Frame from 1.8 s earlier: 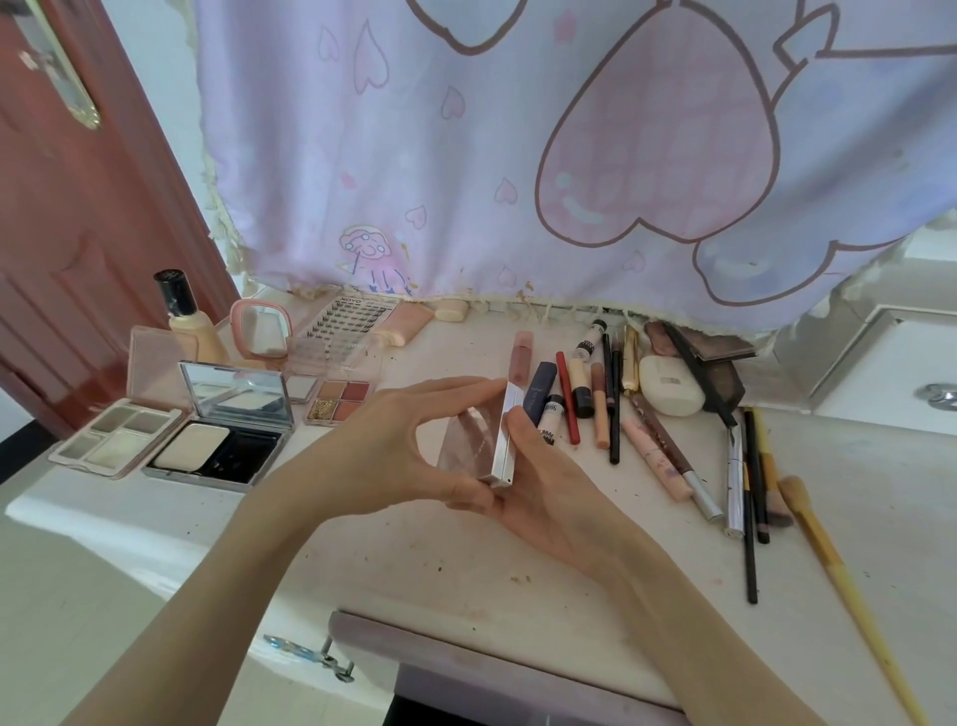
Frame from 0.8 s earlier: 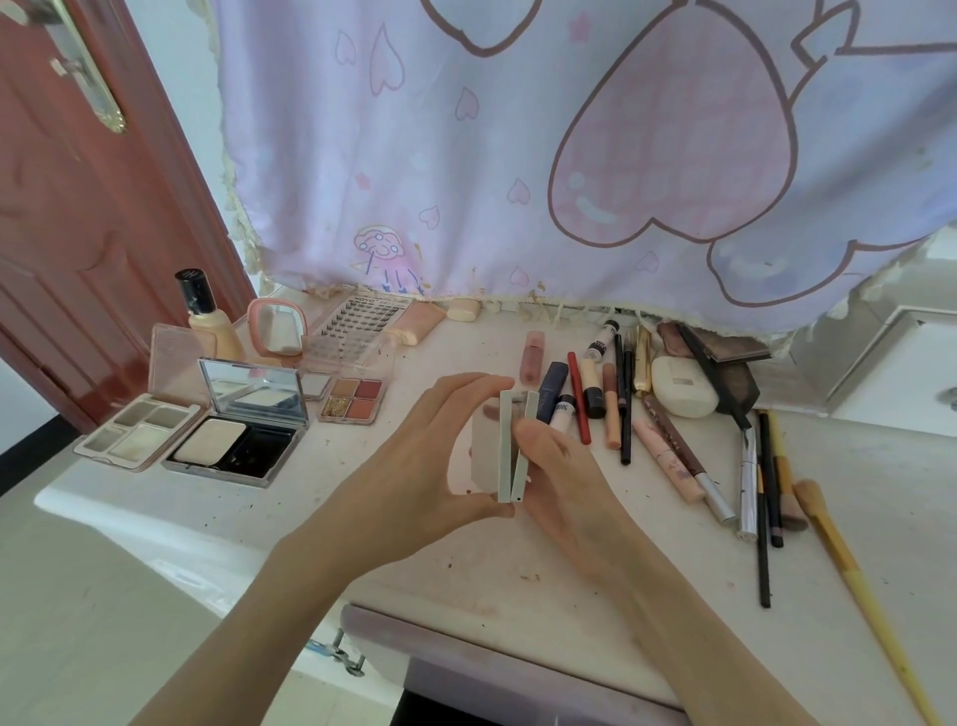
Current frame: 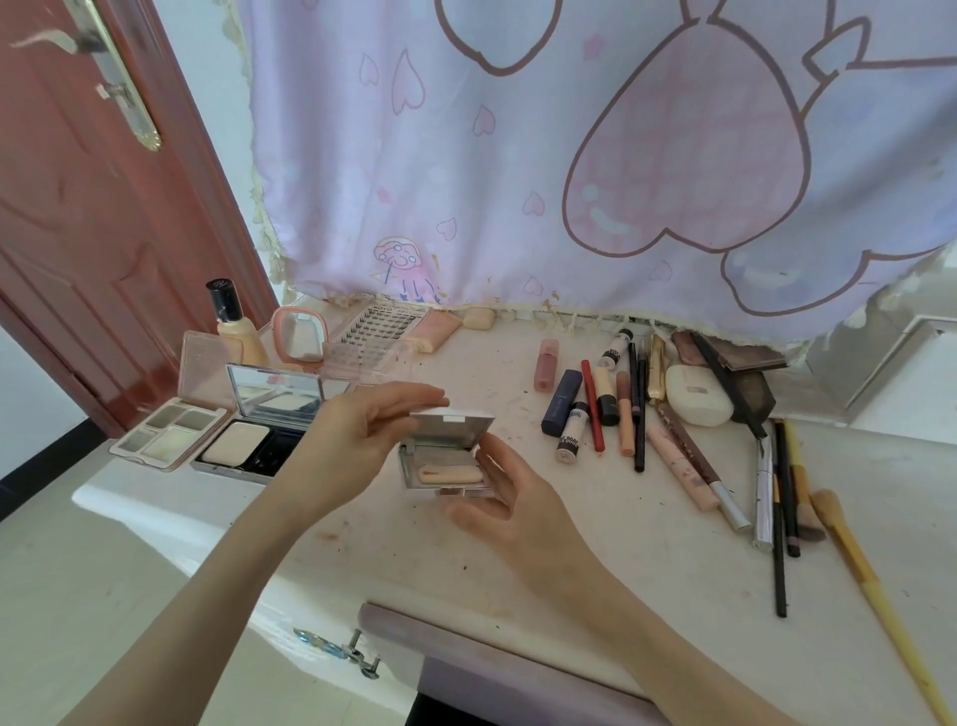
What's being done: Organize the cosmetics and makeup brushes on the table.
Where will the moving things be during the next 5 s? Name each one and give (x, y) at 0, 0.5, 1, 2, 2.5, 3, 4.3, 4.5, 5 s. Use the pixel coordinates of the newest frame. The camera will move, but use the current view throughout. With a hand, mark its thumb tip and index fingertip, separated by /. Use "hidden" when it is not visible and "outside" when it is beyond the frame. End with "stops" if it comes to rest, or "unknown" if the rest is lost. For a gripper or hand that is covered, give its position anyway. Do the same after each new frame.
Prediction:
silver mirrored powder compact: (446, 461) (426, 477) (354, 490) (341, 461) stops
small white eyeshadow palette: hidden hidden hidden hidden hidden hidden (798, 397) (711, 370) (642, 352)
left hand: (417, 417)/(448, 395) (400, 429)/(429, 420) (340, 418)/(364, 422) (324, 391)/(339, 380) (547, 413)/(549, 365) (545, 413)/(542, 374) (542, 409)/(550, 380) (585, 398)/(594, 368) (635, 373)/(608, 316)
right hand: (447, 505)/(458, 444) (434, 495)/(454, 427) (346, 539)/(406, 430) (343, 506)/(392, 421) (625, 427)/(622, 399) (781, 415)/(784, 403) (843, 413)/(817, 387) (757, 384)/(742, 354) (664, 369)/(684, 317)

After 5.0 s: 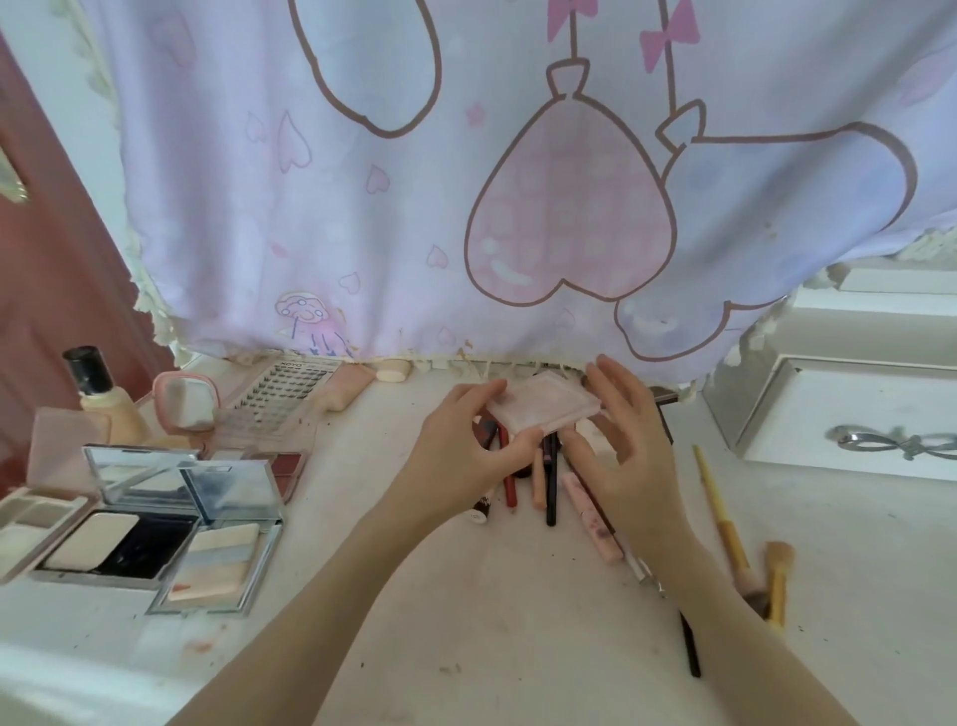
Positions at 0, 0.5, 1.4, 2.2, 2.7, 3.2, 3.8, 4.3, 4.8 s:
small white eyeshadow palette: (541, 404) (561, 423) (535, 449) (570, 439) (566, 446) (552, 458) (379, 413) stops
left hand: (534, 427)/(508, 369) (548, 454)/(539, 396) (517, 483)/(543, 391) (591, 451)/(597, 415) (587, 460)/(609, 425) (540, 433)/(570, 406) (355, 327)/(390, 334) (381, 337)/(397, 342) (407, 355)/(414, 335)
right hand: (564, 420)/(579, 368) (573, 433)/(551, 391) (591, 409)/(527, 427) (598, 430)/(553, 411) (596, 426)/(544, 416) (587, 435)/(542, 410) (394, 413)/(404, 398) (400, 398)/(405, 387) (445, 386)/(437, 377)

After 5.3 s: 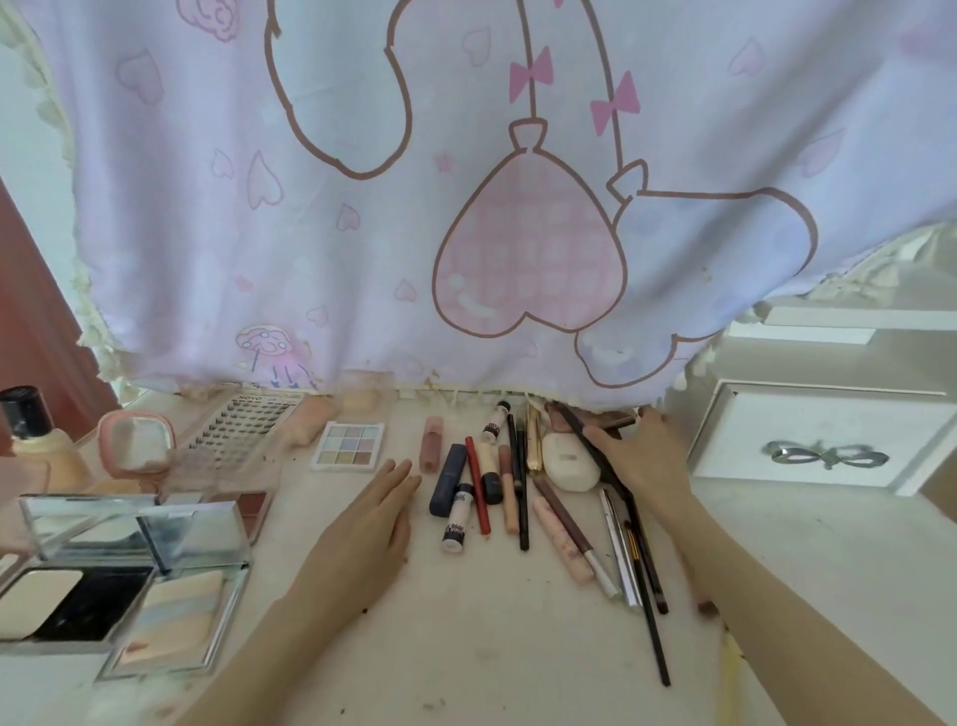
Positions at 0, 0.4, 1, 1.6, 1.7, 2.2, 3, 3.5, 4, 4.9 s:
brown nine-pan eyeshadow palette: (606, 419) (609, 428) (542, 459) (494, 470) (501, 475) (492, 489) (351, 522) (292, 530) (283, 527) (291, 538)
left hand: (406, 496)/(419, 453) (407, 496)/(423, 458) (433, 468)/(449, 436) (455, 482)/(479, 467) (464, 491)/(494, 472) (489, 486)/(499, 469) (330, 430)/(346, 437) (303, 434)/(325, 432) (298, 418)/(316, 417) (439, 511)/(434, 478)
right hand: (582, 428)/(623, 418) (586, 424)/(620, 420) (545, 479)/(587, 406) (546, 448)/(489, 459) (552, 446)/(497, 451) (447, 541)/(500, 418) (357, 539)/(397, 477) (336, 534)/(326, 500) (314, 554)/(336, 500) (611, 468)/(608, 460)

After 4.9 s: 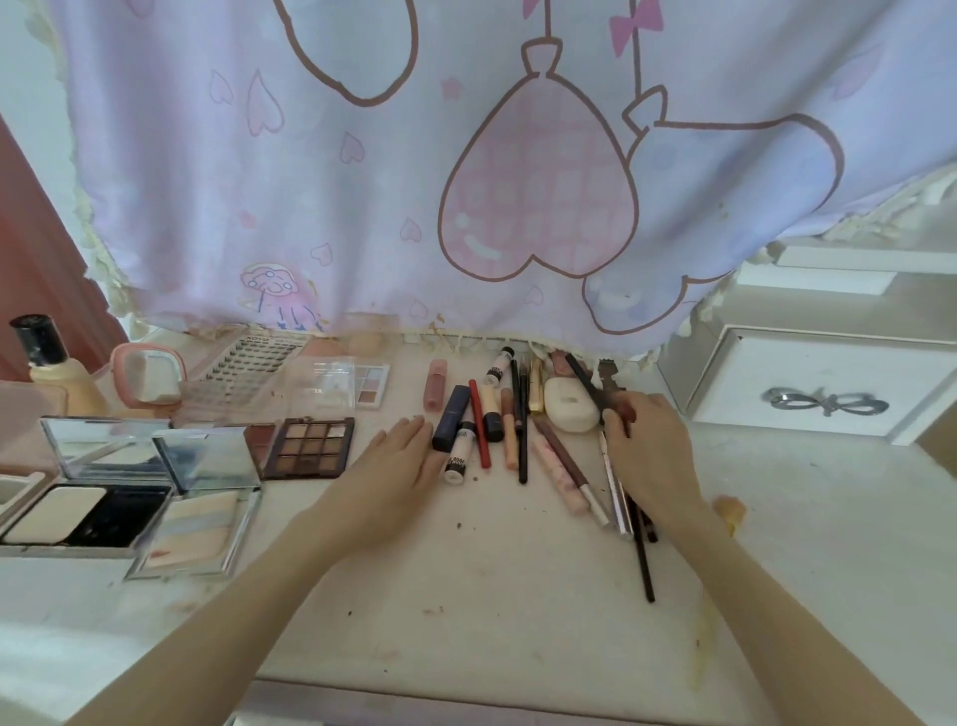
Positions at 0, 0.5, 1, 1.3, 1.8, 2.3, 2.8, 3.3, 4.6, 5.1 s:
brown square foundation bottle: (618, 401) (620, 394) (641, 398) (656, 389) (470, 462) (434, 440) (456, 478) (457, 453) (437, 329) (433, 329)
black square bottle cap: hidden hidden (612, 383) (599, 365) (404, 421) (382, 386) (425, 399) (411, 379) (412, 339) (410, 336)
left hand: (441, 445)/(437, 416) (429, 446)/(436, 403) (428, 441)/(433, 404) (414, 442)/(436, 392) (397, 358)/(406, 392) (376, 301)/(387, 353) (438, 321)/(421, 363) (439, 321)/(422, 354) (394, 335)/(413, 305) (404, 326)/(409, 306)
right hand: (610, 410)/(607, 403) (597, 394)/(613, 412) (639, 400)/(652, 400) (659, 388)/(672, 376) (448, 447)/(434, 475) (395, 452)/(418, 463) (393, 413)/(412, 413) (390, 407)/(415, 400) (435, 318)/(435, 292) (463, 325)/(470, 303)

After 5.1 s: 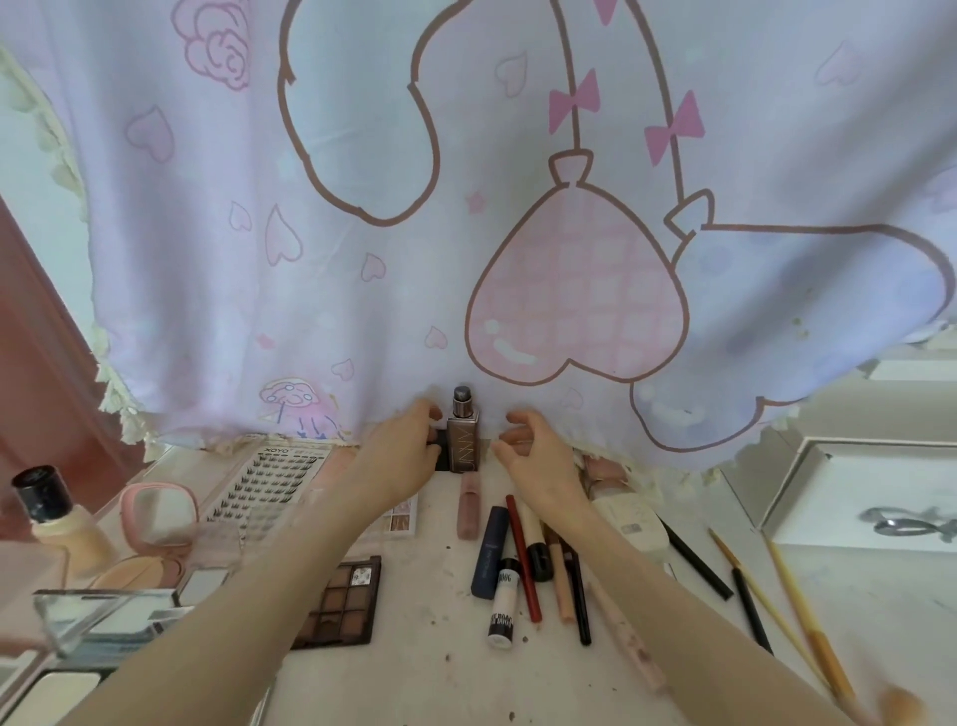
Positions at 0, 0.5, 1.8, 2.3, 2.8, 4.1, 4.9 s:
pink two-tone blush compact: (604, 472) (604, 472) (606, 484) (590, 516) (556, 579) (424, 619) (404, 593)
left hand: (433, 440)/(437, 415) (431, 543)/(458, 487) (426, 572)/(458, 510) (481, 536)/(496, 488) (536, 604)/(532, 589) (410, 517)/(426, 515) (420, 497)/(426, 487)
right hand: (497, 437)/(503, 410) (625, 450)/(616, 425) (600, 498)/(616, 511) (580, 532)/(580, 466) (552, 599)/(541, 549) (444, 600)/(413, 603) (474, 561)/(455, 570)

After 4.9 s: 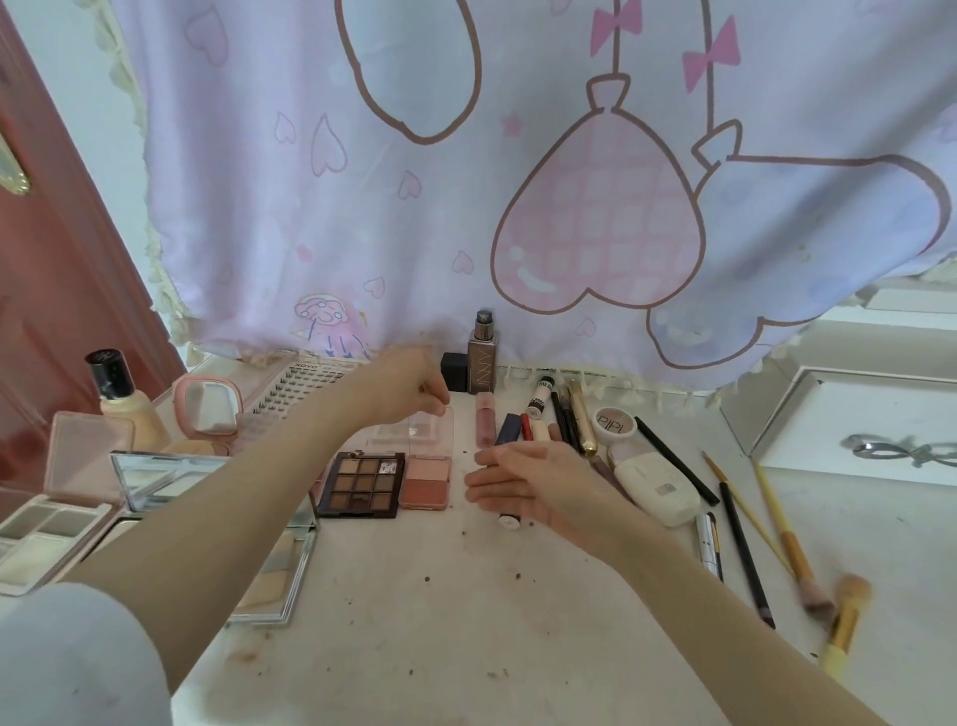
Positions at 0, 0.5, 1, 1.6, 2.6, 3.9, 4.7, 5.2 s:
round white concealer jar: (615, 430) hidden hidden (701, 411) (624, 505) (660, 557) (620, 574) (506, 552)
clear round jar lid: (615, 422) hidden hidden (714, 409) (612, 507) (641, 553) (593, 565) (401, 587)
white tube with black lettering: hidden (512, 516) (555, 507) (620, 493) stops
red lip pencil: (526, 428) (588, 429) (620, 430) (622, 461) stops
slim peach makeup pen: (567, 473) (566, 476) (657, 485) (652, 470) stops
black eyeliner pencil: (567, 424) (567, 424) (678, 481) stops
white tube with black bands: (540, 395) (540, 395) (578, 389) (586, 388) stops
gold cosmetic tube: (583, 422) (582, 405) (669, 426) hidden (681, 435) stops
pink patterned tube: (628, 522) (628, 522) (718, 544) (730, 544) (700, 518) stops
brown tube with silver cap: (648, 529) (648, 529) (736, 539) (745, 535) (713, 486) (719, 525) stops
silver mascara tube: (709, 546) (709, 546) (808, 626) (813, 619) stops
thin black brush with gold ferrule: hidden hidden (777, 645) (784, 585) stops
black makeup brush: (746, 554) (746, 554) (825, 607) hidden (870, 561) (823, 562) stops
large yellow powder brush: (842, 632) (842, 632) (838, 669) (845, 712) (851, 593) (825, 615) stops
yellow brush with brown bristles: (791, 543) (791, 543) hidden hidden (862, 554) stops
thin yellow makeup brush: (746, 512) (746, 512) hidden hidden (875, 530) (868, 537) stops
left hand: (443, 404)/(448, 398) (566, 444)/(548, 405) (655, 456)/(640, 419) (638, 440)/(643, 381) (633, 531)/(625, 460) (642, 565)/(651, 498) (622, 593)/(635, 526) (427, 592)/(389, 533)
right hand: (492, 454)/(474, 462) (584, 422)/(589, 407) (686, 436)/(679, 418) (684, 413)/(699, 375) (720, 525)/(698, 514) (663, 501)/(608, 514) (635, 533)/(570, 539) (498, 581)/(502, 497)

